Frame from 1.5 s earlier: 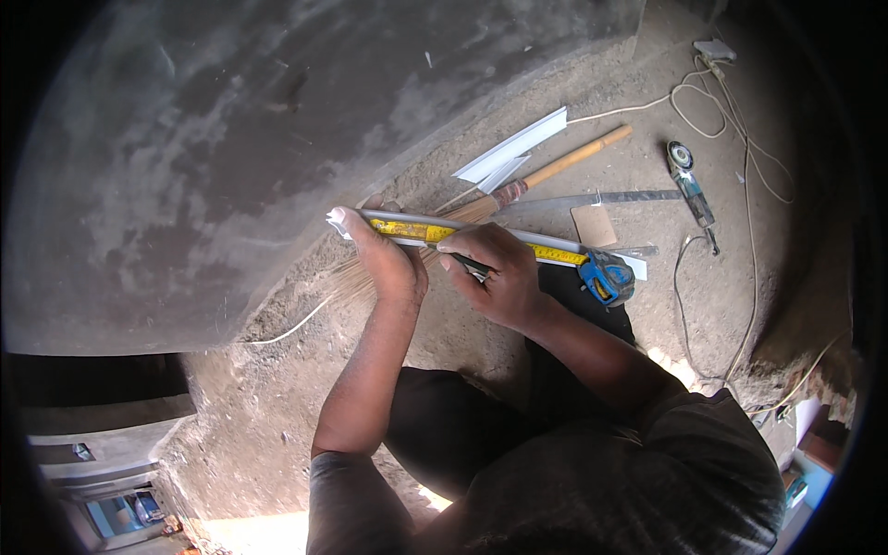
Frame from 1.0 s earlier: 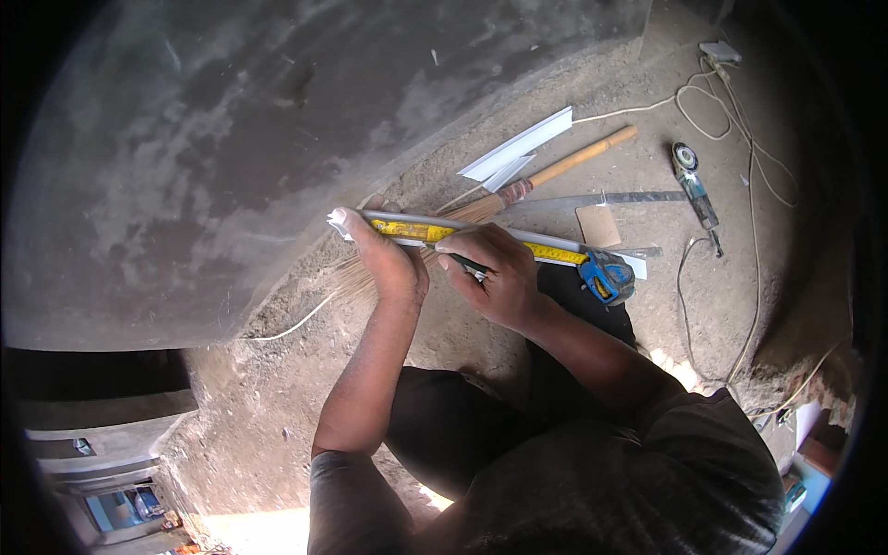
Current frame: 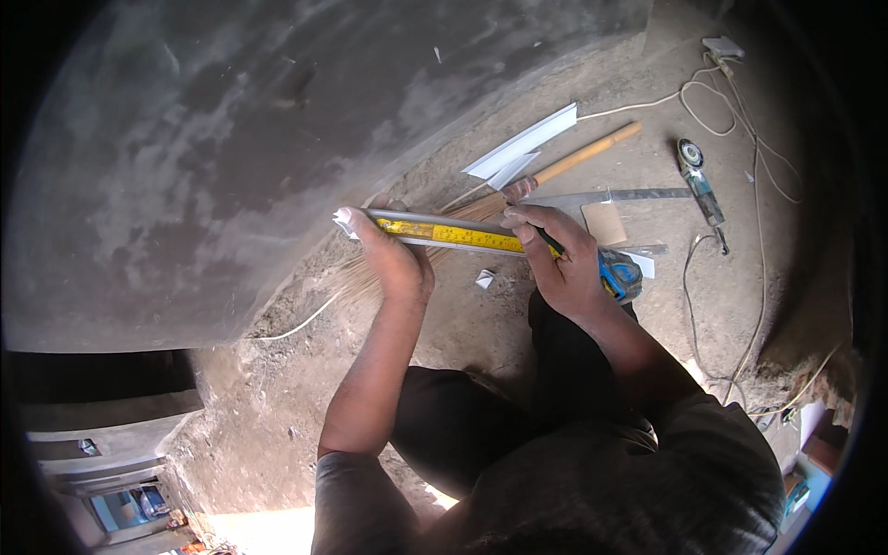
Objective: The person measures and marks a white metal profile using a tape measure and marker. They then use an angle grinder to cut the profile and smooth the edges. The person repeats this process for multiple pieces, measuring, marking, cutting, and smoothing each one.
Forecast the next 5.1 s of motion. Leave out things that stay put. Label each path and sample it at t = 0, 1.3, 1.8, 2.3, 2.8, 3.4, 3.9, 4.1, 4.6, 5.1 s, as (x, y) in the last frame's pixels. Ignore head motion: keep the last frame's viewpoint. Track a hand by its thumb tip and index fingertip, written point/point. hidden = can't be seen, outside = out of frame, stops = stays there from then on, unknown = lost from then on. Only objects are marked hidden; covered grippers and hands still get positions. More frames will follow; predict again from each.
long white metal profile: (479, 240) (498, 244) (428, 256) (452, 209) (501, 178) (527, 218) (538, 240) (541, 245) (525, 253) (520, 260)
blue tape measure: (619, 276) (659, 246) (688, 306) (686, 341) stops
dark marking pencil: (544, 237) (648, 226) (697, 302) (620, 238) (628, 162) (579, 169) (570, 200) (576, 204) (563, 205) (559, 218)
metal try square: (644, 248) (644, 248) (644, 248) (601, 251) (599, 170) (528, 186) (524, 225) (528, 228) (518, 222) (513, 236)
left hand: (343, 215)/(387, 201) (317, 225)/(372, 195) (246, 209)/(295, 156) (465, 194)/(447, 171) (489, 141)/(522, 157) (501, 171)/(535, 182) (542, 242)/(542, 213) (545, 240)/(544, 212) (524, 241)/(529, 216) (522, 238)/(518, 218)
right hand: (525, 231)/(517, 213) (634, 236)/(630, 225) (677, 305)/(689, 296) (622, 260)/(622, 244) (611, 178)/(612, 174) (565, 187)/(565, 181) (560, 213)/(557, 204) (564, 214)/(560, 207) (548, 216)/(547, 214) (542, 230)/(543, 230)

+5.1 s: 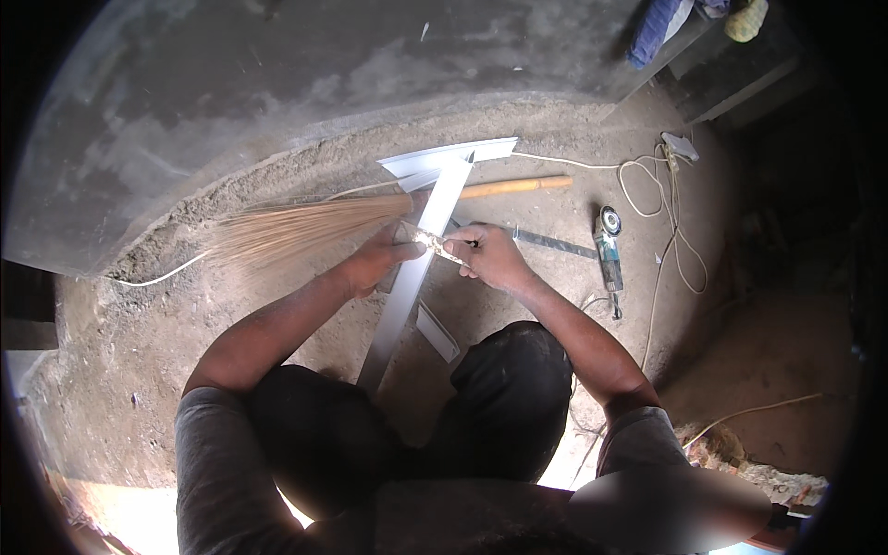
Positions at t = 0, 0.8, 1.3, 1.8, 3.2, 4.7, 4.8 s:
long white metal profile: (413, 269) (420, 268) (424, 276) (423, 282) (473, 250) (489, 291) (488, 291)
dark marking pencil: (469, 239) (475, 243) (497, 225) (469, 250) hidden hidden hidden
metal try square: (427, 240) (432, 244) (446, 255) (427, 247) (422, 241) (478, 270) (478, 270)
left hand: (424, 247)/(424, 226) (426, 251)/(427, 233) (436, 257)/(431, 238) (436, 262)/(439, 237) (381, 237)/(382, 229) (487, 290)/(501, 267) (487, 290)/(501, 266)
right hand: (447, 245)/(447, 246) (453, 249)/(451, 250) (476, 238)/(468, 220) (455, 254)/(447, 238) (536, 196)/(529, 185) (564, 251)/(543, 240) (564, 251)/(544, 239)

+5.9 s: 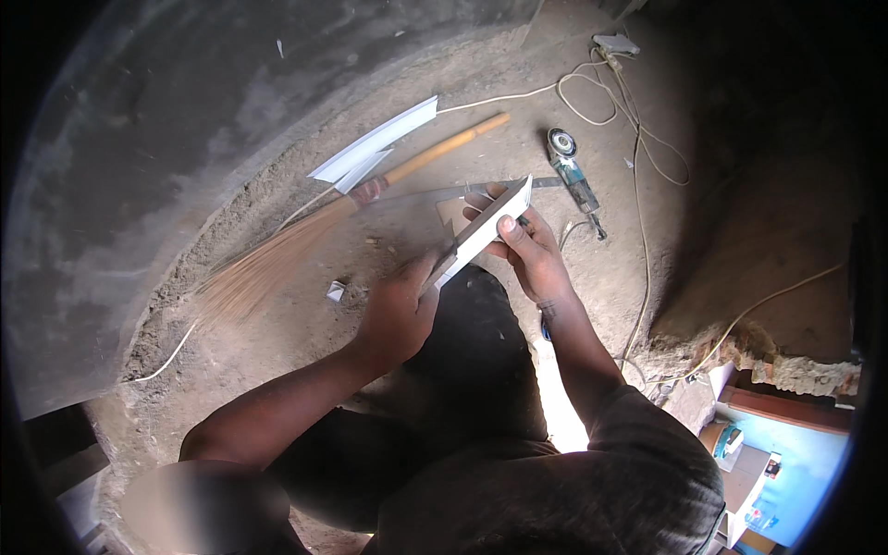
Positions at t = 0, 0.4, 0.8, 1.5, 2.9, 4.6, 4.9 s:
long white metal profile: (451, 264) (405, 291) (365, 304) (362, 302) (222, 270) hidden (114, 25)
dark marking pencil: hidden (574, 225) (488, 236) (491, 238) (356, 186) hidden hidden
metal try square: (441, 264) (454, 253) (455, 242) (451, 240) (319, 357) stops
left hand: (432, 285)/(441, 250) (432, 301)/(459, 263) (436, 299)/(460, 267) (434, 300)/(460, 268) (226, 328)/(238, 273) unknown
right hand: (509, 214)/(494, 191) (562, 228)/(556, 196) (481, 247)/(486, 240) (482, 246)/(482, 241) (369, 243)/(335, 181) outside outside

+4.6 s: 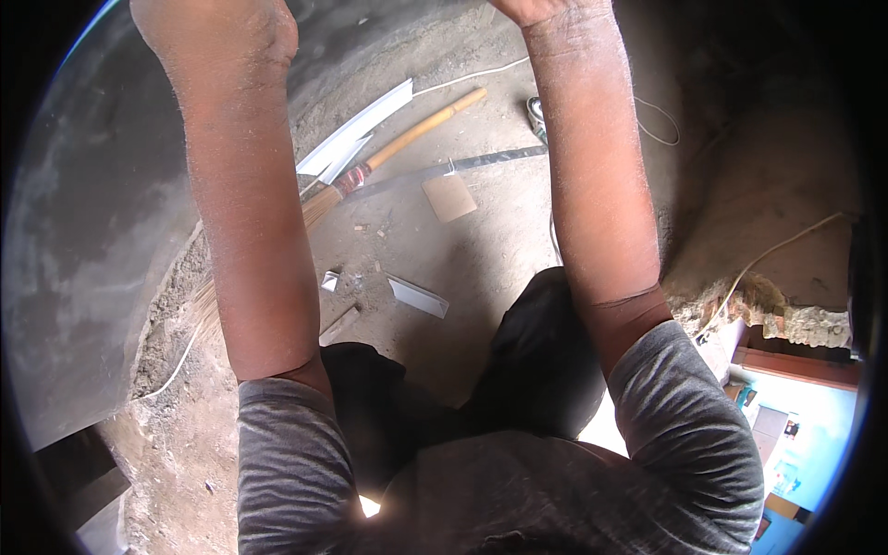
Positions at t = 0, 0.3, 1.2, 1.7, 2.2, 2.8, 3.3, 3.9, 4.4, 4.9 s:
long white metal profile: hidden hidden (154, 4) hidden hidden hidden hidden (294, 171) (334, 249) (368, 216)
small mitred white profile offcut: (418, 296) (418, 296) (418, 296) (418, 296) (405, 297) (310, 115) outside (437, 239) stops
teal angle grinder: (537, 122) (537, 122) (537, 122) (537, 122) (537, 122) (537, 122) (537, 122) (537, 122) (533, 142) (544, 149)
right hand: outside outside (665, 84)/(613, 27) (711, 154)/(670, 81) (445, 283)/(450, 269) (331, 123)/(322, 122) outside (509, 169)/(517, 164) (536, 156)/(543, 157) (565, 191)/(547, 179)

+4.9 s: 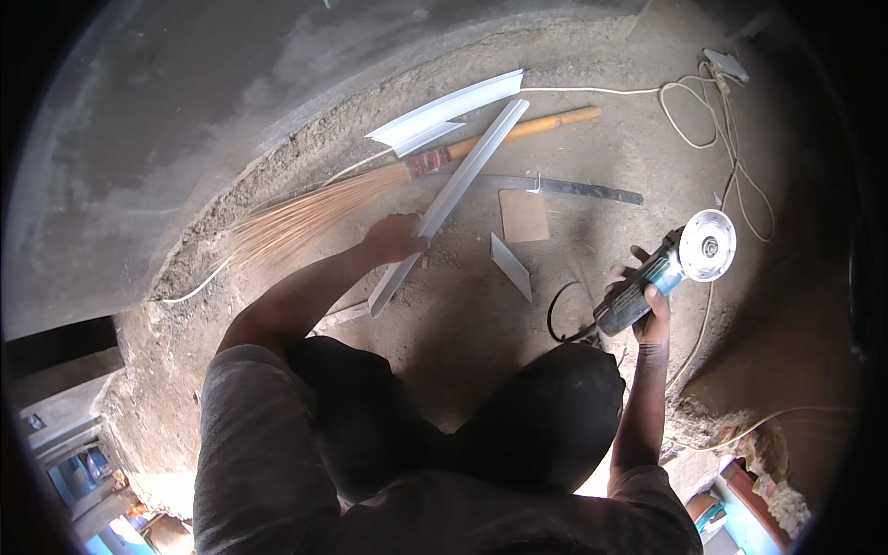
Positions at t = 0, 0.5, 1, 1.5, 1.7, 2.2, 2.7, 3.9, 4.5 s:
long white metal profile: (441, 211) (438, 208) (438, 208) (446, 208) (475, 211) (478, 212) (476, 213) (473, 216) (470, 216)
teal angle grinder: (659, 275) (560, 228) (481, 254) (422, 262) (408, 273) (428, 285) (427, 281) (424, 278) (420, 277)
left hand: (426, 246)/(414, 232) (539, 298)/(547, 297) (499, 333)/(506, 314) (402, 277)/(388, 258) (418, 287)/(407, 275) (425, 289)/(417, 282) stops
right hand: (653, 281)/(640, 251) (585, 234)/(599, 227) (553, 257)/(511, 252) (472, 275)/(476, 269) (451, 292)/(462, 286) (455, 306)/(468, 303) (451, 307)/(462, 303) (453, 299)/(462, 295) (450, 296)/(460, 296)

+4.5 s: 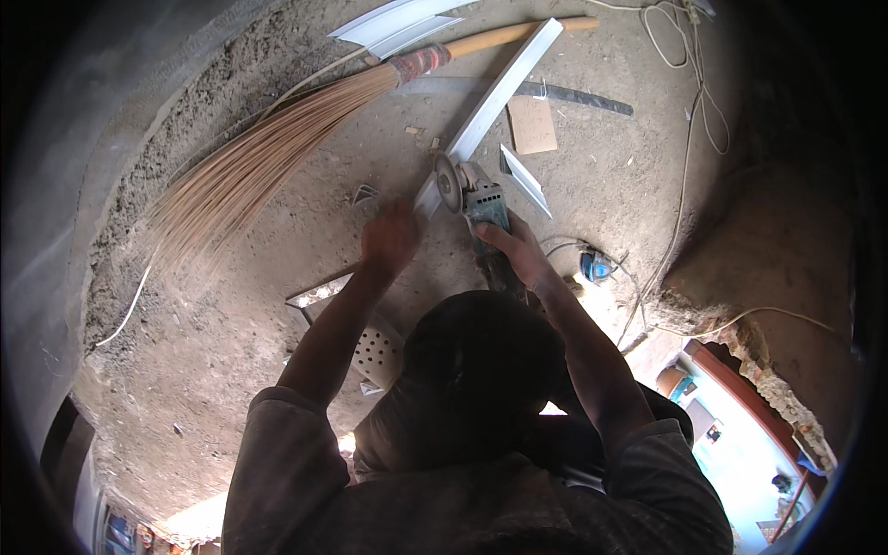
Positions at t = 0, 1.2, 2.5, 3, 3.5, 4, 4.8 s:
long white metal profile: (479, 125) (480, 124) (523, 99) stops
teal angle grinder: (486, 218) (480, 216) (608, 182) (599, 182) (613, 188) (602, 195) (602, 195)
short white profile piece: hidden hidden (384, 195) (400, 161) (448, 157) (432, 161) (436, 217)
left hand: (419, 215)/(406, 209) (419, 214)/(406, 210) (381, 195)/(382, 186) (384, 163)/(397, 145) (412, 119)/(465, 127) (389, 129)/(451, 133) (407, 167)/(468, 194)
right hand: (479, 225)/(476, 219) (473, 222)/(472, 219) (627, 177)/(600, 156) (586, 176)/(577, 181) (607, 190)/(617, 201) (752, 538)/(776, 515) (456, 232)/(452, 217)

